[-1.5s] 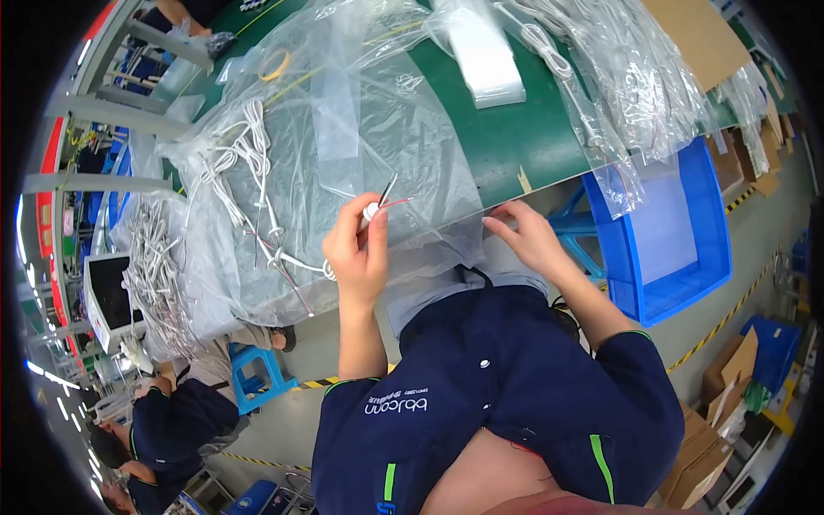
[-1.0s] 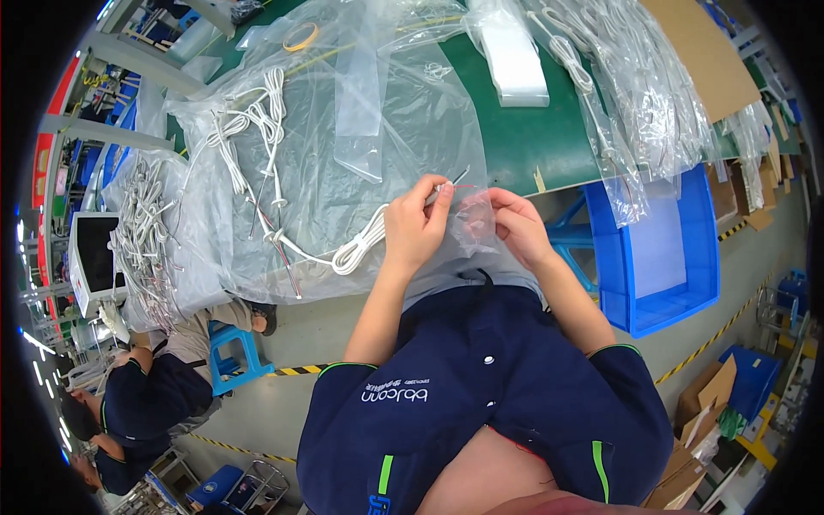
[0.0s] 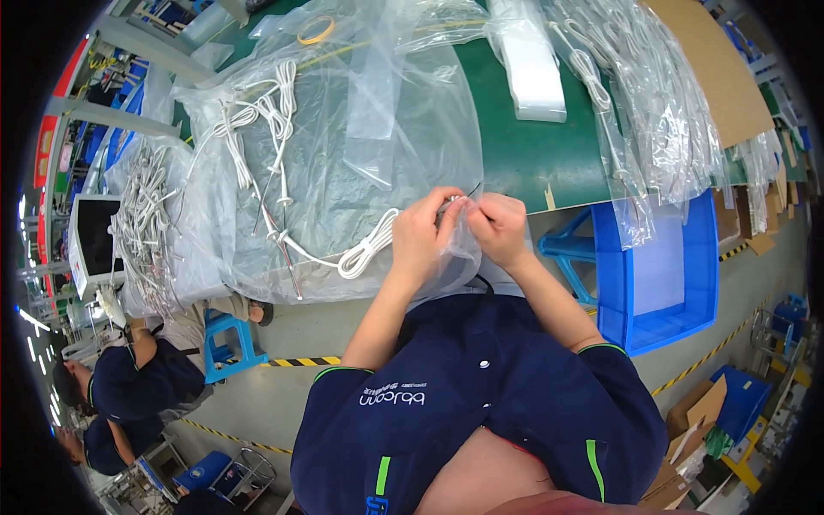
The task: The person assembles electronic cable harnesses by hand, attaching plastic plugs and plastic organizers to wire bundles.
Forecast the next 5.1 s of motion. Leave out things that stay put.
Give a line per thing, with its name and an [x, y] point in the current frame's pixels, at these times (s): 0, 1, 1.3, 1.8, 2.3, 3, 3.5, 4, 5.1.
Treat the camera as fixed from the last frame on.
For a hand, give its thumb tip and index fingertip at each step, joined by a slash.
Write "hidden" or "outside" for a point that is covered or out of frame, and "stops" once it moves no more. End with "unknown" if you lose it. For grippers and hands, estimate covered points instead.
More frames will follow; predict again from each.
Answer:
white coiled cable with plug and colored wires: [371, 243] [379, 238] [380, 230] [380, 240] [383, 232] [386, 233] [382, 238] [383, 236] [380, 230]
large clear plastic bag: [353, 160] [358, 160] [356, 148] [340, 143] [348, 150] [349, 148] [336, 138] [341, 138] [357, 159]
left hand: [459, 200]/[455, 195] [462, 192]/[458, 182] [466, 195]/[465, 176] [459, 199]/[460, 180] [460, 175]/[462, 155] [470, 187]/[468, 168] [469, 205]/[464, 188] [470, 209]/[467, 193] [468, 220]/[465, 204]
right hand: [470, 204]/[480, 216] [472, 181]/[464, 196] [479, 173]/[478, 200] [479, 186]/[461, 177] [471, 174]/[475, 162] [486, 173]/[483, 178] [491, 174]/[491, 195] [488, 193]/[502, 204] [487, 204]/[505, 213]

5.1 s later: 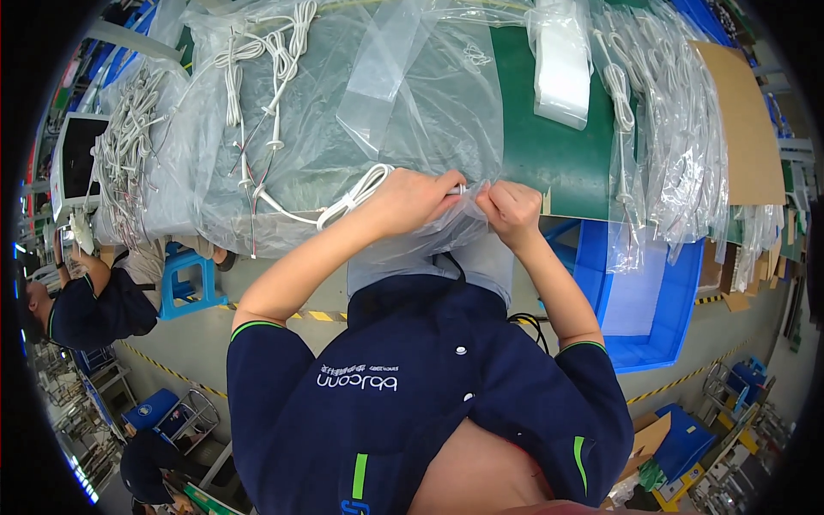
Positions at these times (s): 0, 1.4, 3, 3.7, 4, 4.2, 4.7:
white coiled cable with plug and colored wires: [360, 193] [345, 199] [423, 189] [430, 197] [465, 180] [493, 163] [505, 154]
left hand: [455, 202]/[457, 184] [463, 177]/[458, 171] [449, 197]/[438, 153] [454, 209]/[448, 164] [463, 191]/[466, 163] [475, 194]/[482, 179] [469, 175]/[471, 176]
right hand: [480, 190]/[496, 204] [496, 180]/[499, 187] [488, 159]/[480, 144] [477, 188]/[493, 177] [510, 162]/[527, 157] [539, 140]/[555, 137] [553, 134]/[513, 116]

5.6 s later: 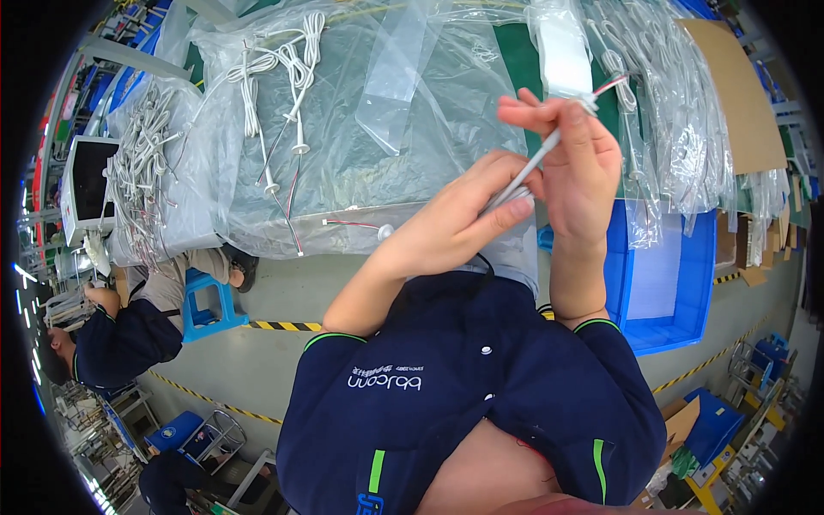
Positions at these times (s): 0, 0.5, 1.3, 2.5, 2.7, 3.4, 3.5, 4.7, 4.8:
white coiled cable with plug and colored wires: [528, 170] [539, 203] [538, 170] [515, 177] [511, 176] [507, 183] [511, 190] [526, 220] [526, 222]
left hand: [531, 201]/[531, 188] [522, 219]/[514, 238] [522, 201]/[538, 196] [506, 195]/[517, 192] [504, 193]/[515, 193] [504, 197]/[516, 167] [511, 202]/[520, 170] [533, 219]/[523, 186] [532, 223]/[519, 191]
right hand: [582, 104]/[533, 108] [569, 162]/[521, 171] [534, 167]/[493, 141] [553, 143]/[532, 118] [546, 142]/[528, 127] [541, 156]/[538, 140] [542, 173]/[545, 157] [553, 228]/[573, 201] [549, 225]/[574, 203]

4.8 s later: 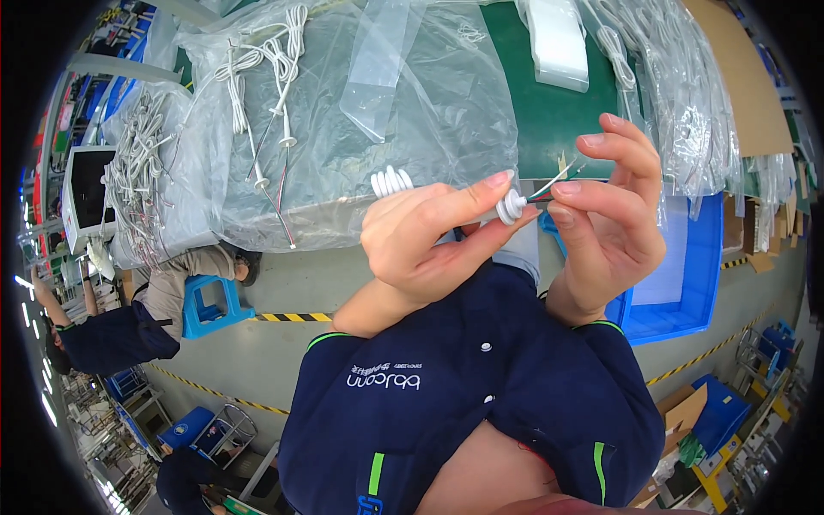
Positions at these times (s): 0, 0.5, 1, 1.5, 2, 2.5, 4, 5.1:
white coiled cable with plug and colored wires: [507, 207] [529, 249] [542, 257] [522, 228] [504, 205] [508, 192] [506, 206] [481, 212]
left hand: [518, 208]/[496, 174] [531, 237]/[523, 229] [550, 248]/[528, 242] [543, 235]/[508, 206] [534, 217]/[500, 180] [535, 205]/[506, 166] [532, 225]/[516, 176] [496, 229]/[499, 218]
right hand: [533, 210]/[558, 186] [554, 251]/[587, 236] [574, 264]/[605, 259] [558, 222]/[582, 204] [545, 197]/[571, 172] [565, 175]/[579, 144] [549, 193]/[558, 182] [524, 189]/[526, 170]

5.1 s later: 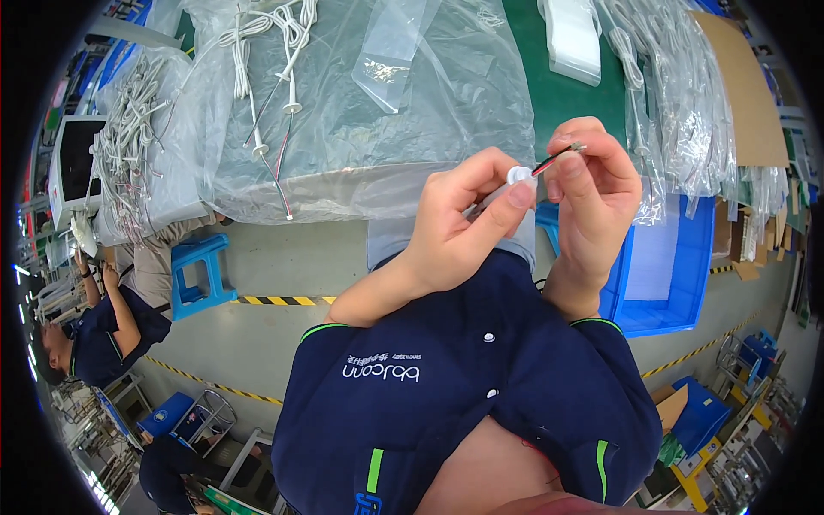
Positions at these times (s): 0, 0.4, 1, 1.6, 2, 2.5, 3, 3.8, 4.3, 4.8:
white coiled cable with plug and colored wires: [512, 180] [500, 170] [510, 148] [509, 147] [518, 160] [487, 187] [428, 181] [363, 149] [349, 162] [389, 187]
left hand: [527, 199]/[527, 189] [522, 170]/[526, 154] [527, 145]/[541, 145] [531, 145]/[543, 146] [542, 160]/[555, 155] [512, 178]/[516, 166] [449, 167]/[453, 149] [376, 128]/[379, 114] [355, 146]/[355, 133] [411, 169]/[403, 157]
right hand: [559, 160]/[562, 142] [538, 152]/[544, 132] [541, 142]/[546, 119] [566, 125]/[583, 100] [564, 148]/[589, 127] [530, 163]/[546, 145] [478, 151]/[493, 105] [399, 132]/[384, 81] [388, 136]/[379, 115] [430, 150]/[436, 150]

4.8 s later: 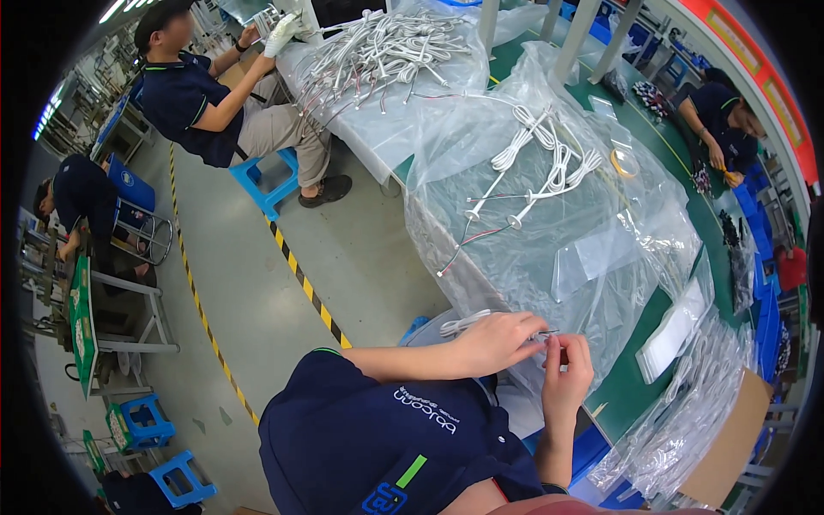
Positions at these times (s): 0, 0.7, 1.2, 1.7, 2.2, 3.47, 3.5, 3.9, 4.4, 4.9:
white coiled cable with plug and colored wires: [515, 335] [544, 347] [542, 358] [552, 340] [536, 358] [511, 387] [512, 383] [530, 361] [527, 368] [537, 375]
left hand: [541, 342]/[541, 331] [534, 354]/[529, 339] [527, 356]/[520, 341] [543, 348]/[526, 335] [529, 366]/[517, 351] [508, 393]/[507, 381] [507, 388]/[510, 378] [519, 362]/[529, 357] [512, 366]/[532, 365] [524, 376]/[545, 370]
right hand: [555, 342]/[557, 345] [557, 354]/[552, 382] [583, 350]/[563, 388] [587, 343]/[569, 374] [539, 365]/[526, 390] [519, 398]/[506, 419] [521, 396]/[506, 416] [535, 374]/[513, 379] [534, 395]/[512, 403] [548, 393]/[523, 400]

